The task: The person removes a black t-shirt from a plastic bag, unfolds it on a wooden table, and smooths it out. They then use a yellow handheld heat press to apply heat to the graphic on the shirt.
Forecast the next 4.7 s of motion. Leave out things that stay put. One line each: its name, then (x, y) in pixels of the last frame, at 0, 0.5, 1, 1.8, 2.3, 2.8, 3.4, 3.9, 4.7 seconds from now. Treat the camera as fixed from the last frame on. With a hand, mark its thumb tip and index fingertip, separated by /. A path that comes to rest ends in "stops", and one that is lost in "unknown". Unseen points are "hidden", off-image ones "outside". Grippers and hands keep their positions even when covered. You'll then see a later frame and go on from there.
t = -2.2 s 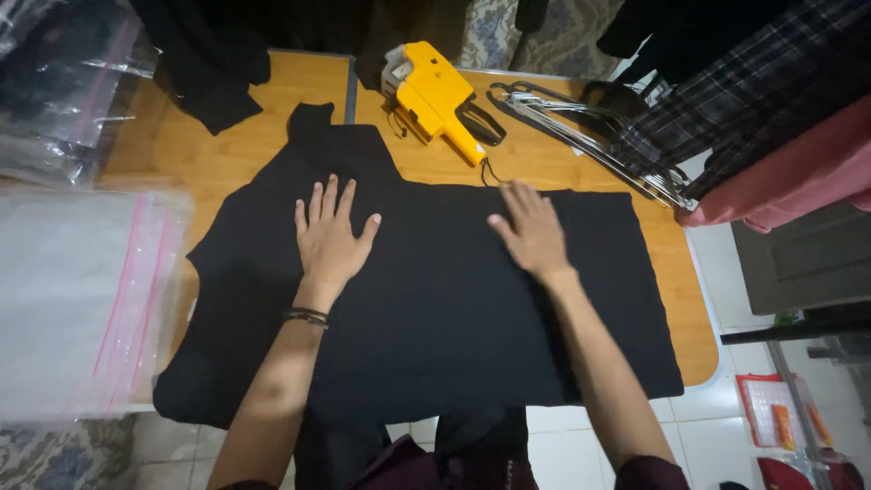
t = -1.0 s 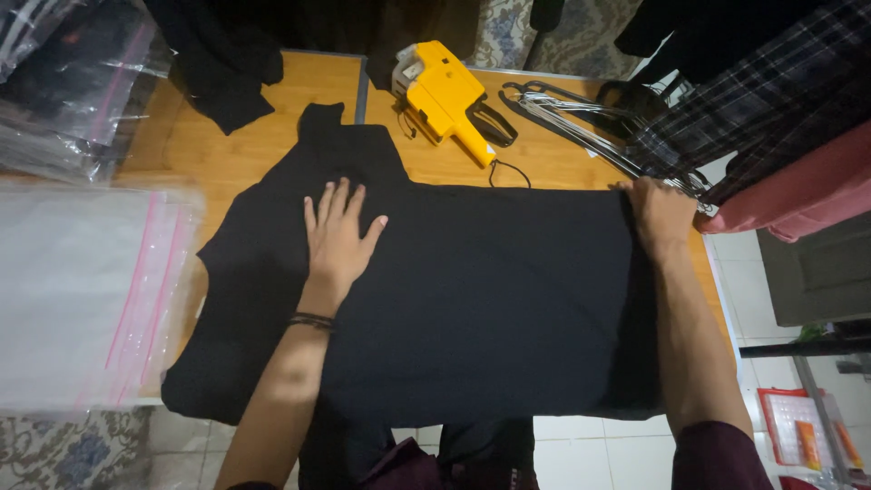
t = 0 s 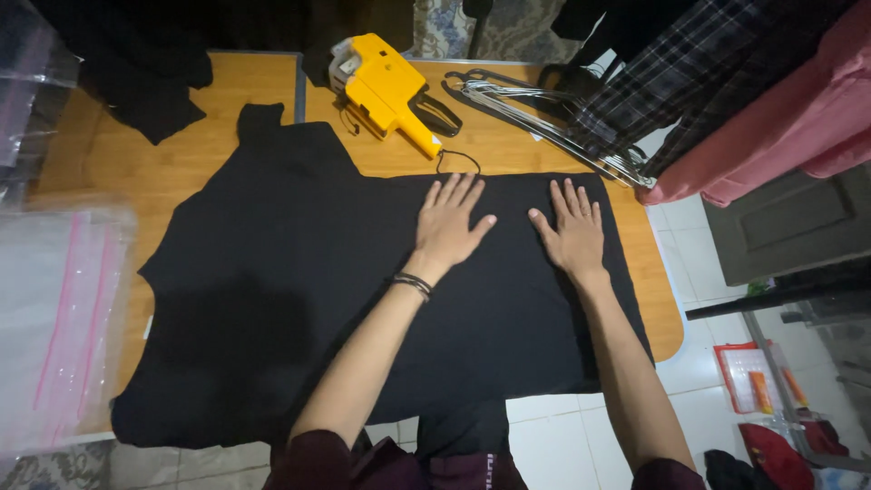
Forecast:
left hand: (492, 217)/(479, 180) (342, 215)/(326, 176) (194, 187)/(180, 158) (271, 255)/(250, 223) (252, 317)/(223, 283) (455, 261)/(453, 230) (445, 239)/(426, 201) (464, 213)/(447, 173) (254, 157)/(217, 122)
right hand: (532, 213)/(555, 182) (527, 214)/(550, 182) (525, 209)/(546, 178) (345, 252)/(351, 215) (356, 308)/(361, 264) (430, 306)/(430, 262) (560, 247)/(580, 220) (551, 210)/(573, 179) (566, 210)/(587, 183)

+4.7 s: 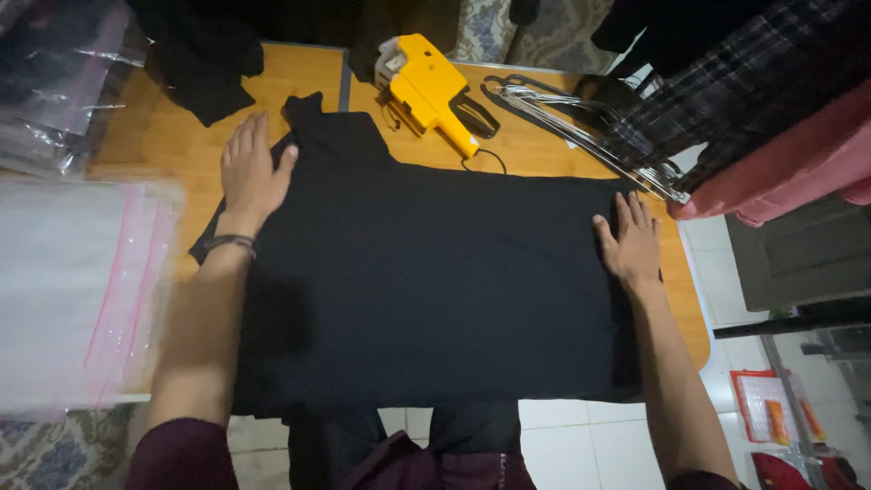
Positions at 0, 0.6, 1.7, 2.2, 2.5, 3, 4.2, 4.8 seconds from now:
black t-shirt with 1989 graphic: (415, 283) (412, 287) (417, 302) (413, 294) (412, 296) (426, 299) (500, 298) (504, 315)
left hand: (294, 147)/(262, 111) (351, 137)/(350, 117) (247, 219)/(255, 184) (266, 156)/(269, 115) (236, 164)/(243, 143) (222, 200)/(237, 189) (386, 215)/(389, 195) (486, 274)/(500, 254)
right hand: (596, 218)/(619, 192) (588, 208)/(596, 176) (615, 225)/(624, 220) (327, 328)/(313, 299) (183, 414)/(147, 382) (164, 424)/(175, 390) (575, 319)/(596, 279) (576, 341)/(587, 326)

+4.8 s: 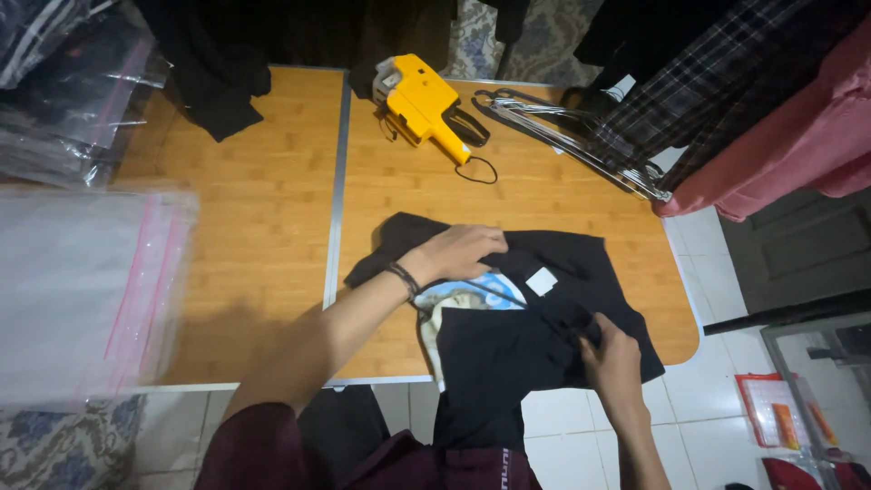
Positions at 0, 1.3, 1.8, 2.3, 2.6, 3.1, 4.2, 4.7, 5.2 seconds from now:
black t-shirt with 1989 graphic: (510, 313) (436, 374) (438, 421) (415, 333) (410, 331) (412, 245) (443, 397) (412, 307) (400, 292)
left hand: (492, 273)/(504, 253) (380, 343)/(377, 284) (402, 413)/(411, 374) (267, 241)/(277, 219) (243, 238)/(268, 235) (231, 107)/(226, 100) (330, 400)/(350, 336) (272, 193)/(257, 180) (233, 163)/(235, 157)
right hand: (581, 336)/(591, 322) (559, 348)/(574, 336) (535, 393)/(530, 384) (579, 243)/(569, 229) (584, 227)/(567, 229) (574, 181)/(565, 171) (546, 370)/(535, 336) (532, 190)/(541, 194) (546, 160)/(550, 162)

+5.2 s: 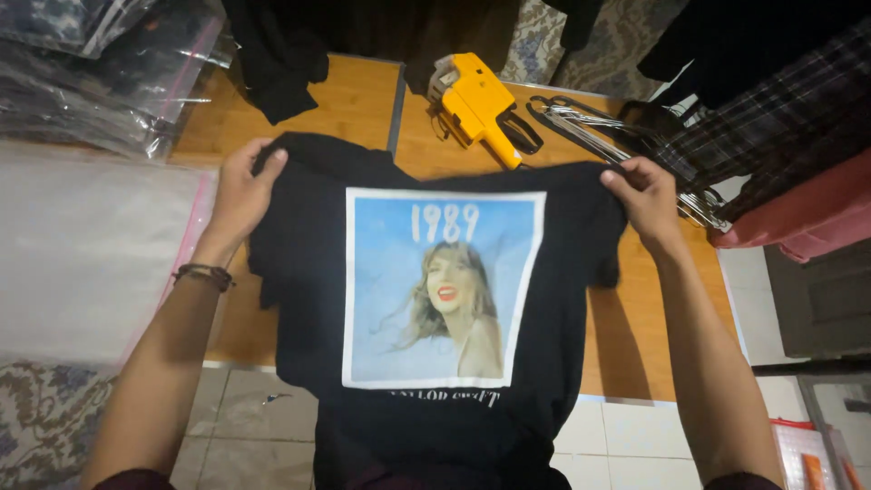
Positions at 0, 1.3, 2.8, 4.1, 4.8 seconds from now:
black t-shirt with 1989 graphic: (435, 299) (450, 314) stops
left hand: (290, 157)/(291, 151) (261, 194)/(245, 194) (306, 332)/(296, 325) (604, 254)/(608, 226) (593, 242)/(605, 217)
right hand: (601, 179)/(606, 181) (645, 210)/(662, 212) (599, 328)/(607, 337) (602, 282)/(642, 265) (598, 246)/(620, 219)

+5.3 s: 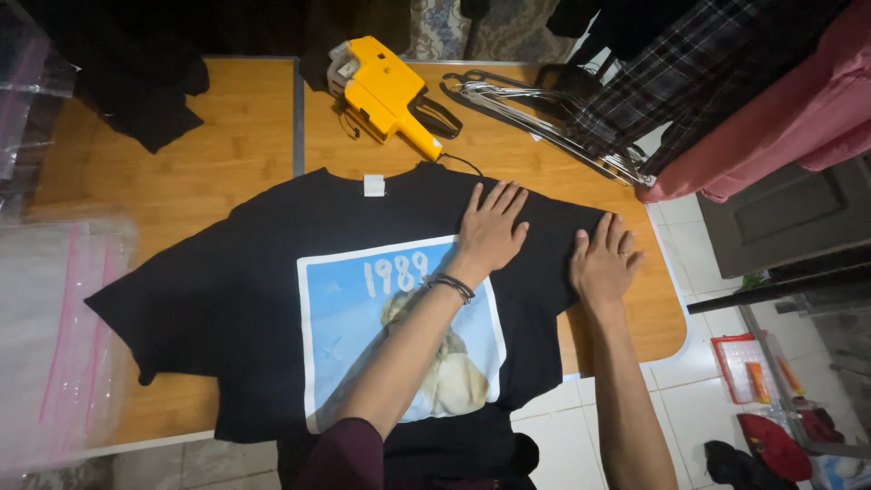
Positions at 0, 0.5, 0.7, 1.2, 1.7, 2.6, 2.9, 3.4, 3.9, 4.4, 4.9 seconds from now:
left hand: (524, 223)/(521, 190) (546, 244)/(549, 208) (534, 242)/(534, 204) (365, 245)/(376, 214) (147, 324)/(111, 333) (187, 251)/(142, 228) (187, 252)/(128, 231) (262, 197)/(242, 167) (202, 231)/(174, 201) (144, 259)/(104, 229) (254, 250)/(215, 217)
right hand: (580, 233)/(611, 214) (564, 254)/(591, 228) (575, 261)/(598, 235) (421, 277)/(419, 235) (211, 275)/(186, 242) (206, 252)/(200, 203) (250, 203)/(261, 157) (274, 188)/(286, 150) (272, 190)/(285, 150) (271, 192)/(284, 152) (336, 231)/(344, 187)

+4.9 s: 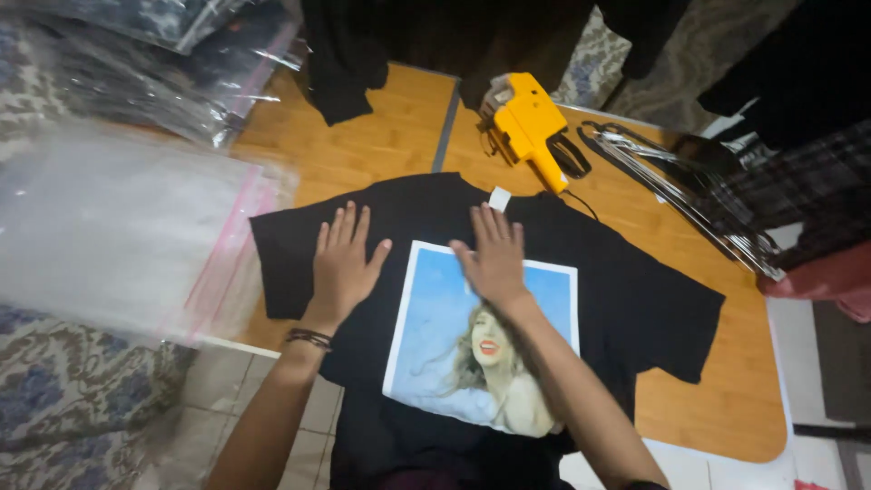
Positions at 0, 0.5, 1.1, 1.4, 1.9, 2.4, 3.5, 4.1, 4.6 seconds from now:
left hand: (387, 243)/(365, 208) (384, 243)/(361, 207) (385, 245)/(360, 212) (473, 302)/(468, 266) (413, 328)/(398, 288) (351, 341)/(339, 310) (481, 328)/(468, 288) (475, 328)/(460, 287) (474, 318)/(459, 281)
right hand: (457, 245)/(474, 208) (589, 276)/(617, 250) (691, 308)/(722, 289) (512, 312)/(528, 275) (567, 361)/(595, 331) (630, 390)/(645, 375) (516, 342)/(541, 304) (548, 345)/(575, 319) (529, 326)/(557, 294)

